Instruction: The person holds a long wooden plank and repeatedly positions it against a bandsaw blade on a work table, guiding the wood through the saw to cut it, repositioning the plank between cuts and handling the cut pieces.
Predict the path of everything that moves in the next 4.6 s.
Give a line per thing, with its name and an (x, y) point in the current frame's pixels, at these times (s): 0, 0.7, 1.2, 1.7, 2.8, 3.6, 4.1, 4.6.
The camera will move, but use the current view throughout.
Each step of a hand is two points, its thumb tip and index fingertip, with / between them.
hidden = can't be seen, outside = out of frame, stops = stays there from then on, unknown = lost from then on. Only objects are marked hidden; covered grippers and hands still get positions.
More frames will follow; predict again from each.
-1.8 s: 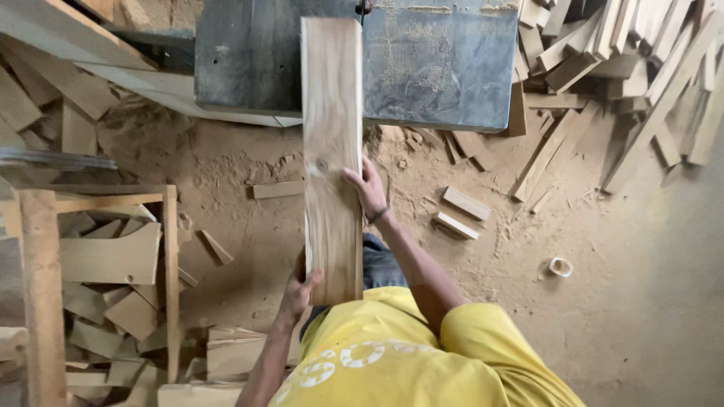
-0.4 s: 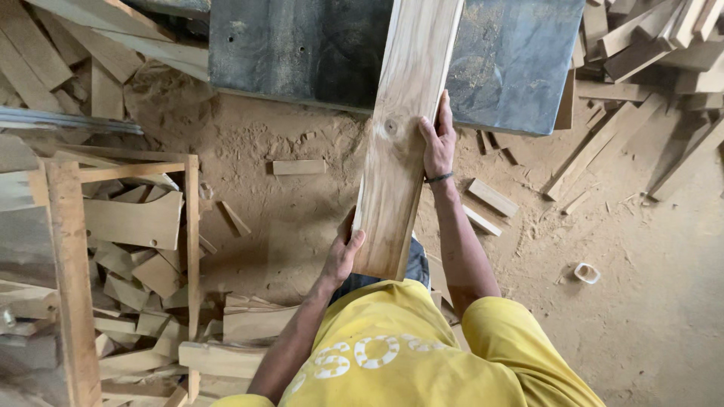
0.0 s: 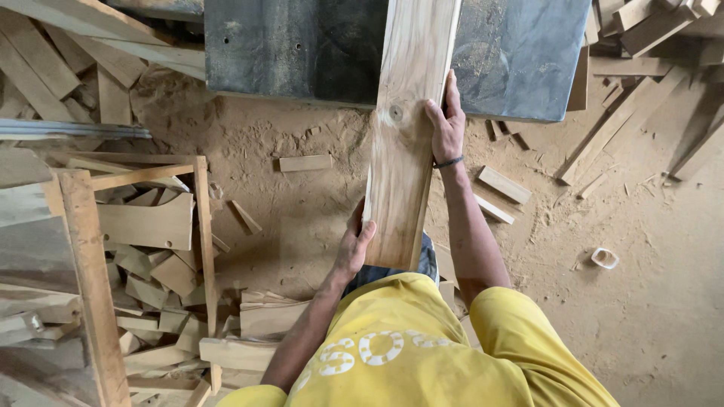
long wooden plank with a knot: (407, 127) (410, 123) (408, 124) (408, 124) (408, 118) (409, 109) (409, 106) (410, 103)
left hand: (373, 223)/(366, 197) (378, 222)/(369, 197) (376, 219)/(368, 193) (375, 216)/(368, 191) (376, 209)/(370, 185) (376, 202)/(370, 180) (378, 197)/(370, 175) (379, 191)/(372, 168)
right hand: (428, 102)/(452, 71) (429, 99)/(453, 69) (428, 96)/(454, 67) (428, 93)/(455, 64) (430, 84)/(456, 55) (429, 79)/(456, 49) (430, 73)/(457, 42) (431, 66)/(457, 36)

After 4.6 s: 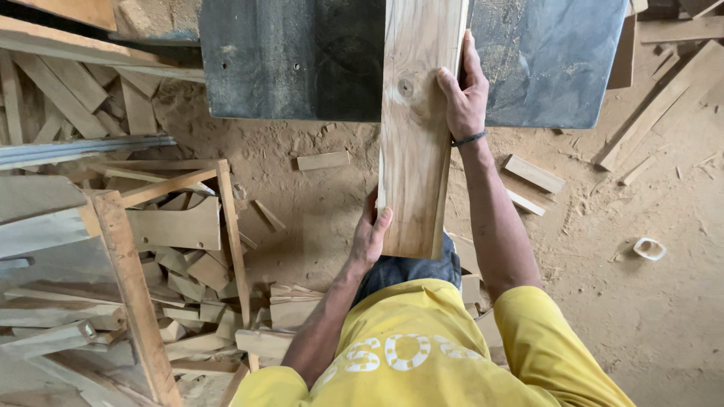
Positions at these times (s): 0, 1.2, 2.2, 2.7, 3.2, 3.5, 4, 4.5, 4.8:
long wooden plank with a knot: (420, 113) (419, 103) (417, 96) (417, 91) (418, 85) (419, 82) (419, 74) stops
left hand: (389, 210)/(383, 182) (386, 200)/(381, 172) (388, 189)/(381, 162) (388, 183)/(380, 156) (388, 176)/(382, 150) (388, 171)/(382, 146) (390, 165)/(383, 139) (390, 157)/(384, 132) (390, 153)/(384, 128)
right hand: (442, 70)/(471, 33) (443, 60)/(473, 22) (443, 41)/(473, 0) (442, 31)/outside (444, 18)/outside (443, 12)/outside (444, 1)/outside outside outside

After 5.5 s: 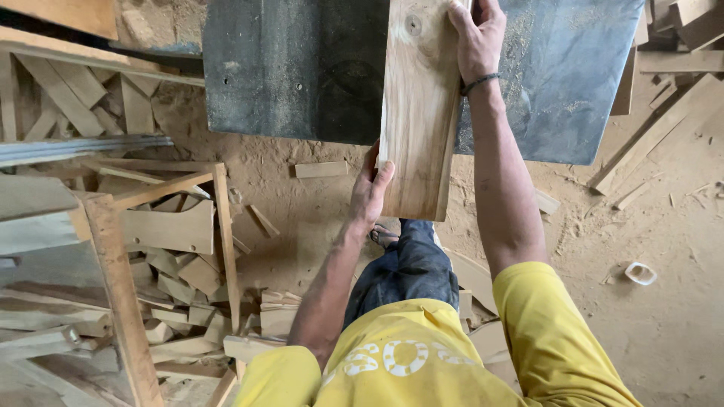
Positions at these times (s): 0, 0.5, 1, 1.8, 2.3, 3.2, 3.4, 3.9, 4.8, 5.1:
long wooden plank with a knot: (422, 88) (422, 84) (421, 81) (424, 76) (425, 77) (426, 61) (428, 46) (429, 52) (432, 47) (432, 44)
left hand: (390, 164)/(383, 136) (392, 157)/(384, 129) (407, 181)/(379, 137) (414, 198)/(376, 134) (419, 192)/(378, 125) (424, 183)/(381, 122) (421, 193)/(381, 136) (423, 173)/(382, 120) (427, 162)/(383, 101) (429, 155)/(383, 94)

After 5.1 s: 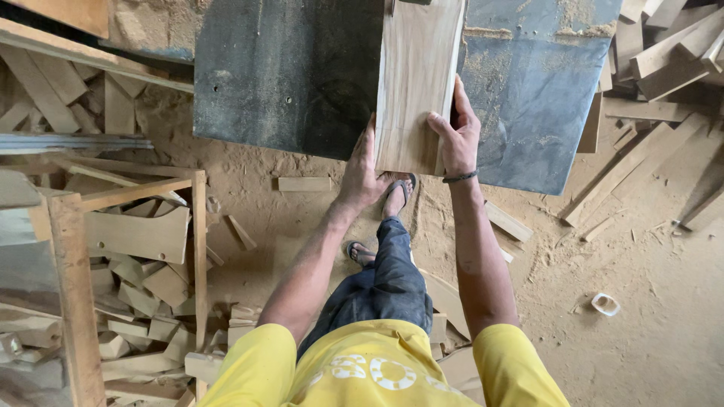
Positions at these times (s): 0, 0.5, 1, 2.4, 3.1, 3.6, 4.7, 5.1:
long wooden plank with a knot: (419, 72) (420, 67) (420, 62) (419, 54) (418, 51) stops
left hand: (411, 176)/(370, 115) (397, 162)/(374, 123) (396, 153)/(375, 113) (400, 126)/(385, 106) (389, 127)/(383, 118) (393, 118)/(385, 105) (400, 96)/(387, 92) (394, 84)/(383, 85)
right hand: (431, 116)/(457, 76) (432, 110)/(456, 68) (434, 99)/(458, 58) (419, 89)/(462, 38) (422, 92)/(461, 46) (421, 79)/(462, 29) (425, 50)/outside (427, 37)/(444, 4)

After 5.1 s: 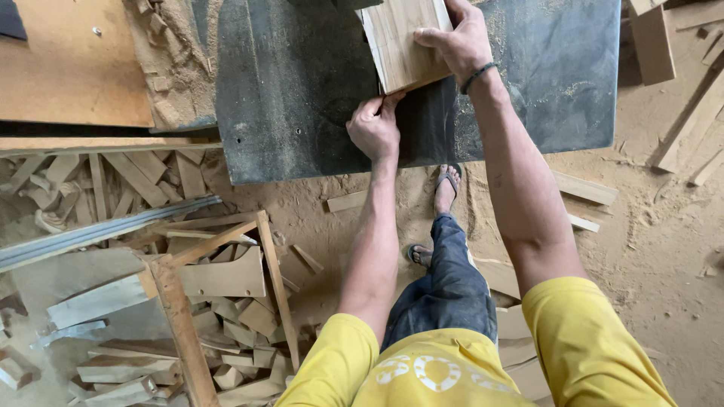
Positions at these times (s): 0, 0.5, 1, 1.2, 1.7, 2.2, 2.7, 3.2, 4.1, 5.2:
long wooden plank with a knot: (405, 41) (407, 26) (407, 27) (408, 29) (410, 33) (408, 24) (417, 36) (425, 112) (403, 206) (402, 193)
left hand: (393, 85)/(383, 90) (396, 91)/(389, 99) (391, 94)/(387, 100) (390, 90)/(387, 95) (388, 82)/(387, 90) (387, 67)/(384, 78) (429, 172)/(426, 164) (412, 199)/(396, 168) (377, 307)/(378, 286) (375, 291)/(379, 272)
right hand: (409, 29)/outside (410, 38)/outside (414, 39)/outside (414, 32)/outside (412, 26)/outside (406, 8)/outside (434, 74)/(455, 9) (446, 209)/(464, 163) (421, 161)/(443, 126) (412, 110)/(434, 70)

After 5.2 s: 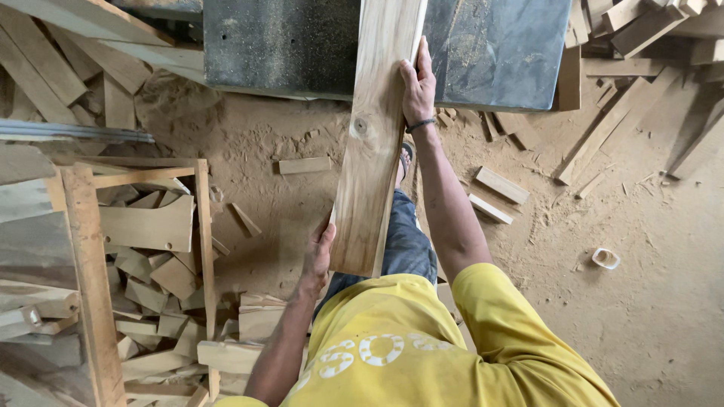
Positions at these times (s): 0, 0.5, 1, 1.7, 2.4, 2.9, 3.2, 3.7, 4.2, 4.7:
long wooden plank with a knot: (377, 130) (377, 130) (375, 128) (379, 129) (381, 124) (381, 123) (381, 120) (382, 120) (382, 117) (384, 112)
left hand: (332, 224)/(336, 211) (332, 224)/(336, 210) (333, 223)/(336, 208) (336, 223)/(339, 209) (337, 221)/(340, 207) (339, 219)/(341, 205) (338, 217)/(340, 203) (340, 215)/(342, 201) (340, 212)/(341, 198) (342, 207)/(343, 193)
right hand: (403, 49)/(427, 19) (403, 47)/(428, 17) (406, 52)/(429, 22) (407, 52)/(430, 23) (409, 53)/(430, 24) (409, 50)/(430, 23) (410, 48)/(430, 20) (411, 45)/(432, 17) (412, 37)/(432, 8) (413, 32)/(435, 4)

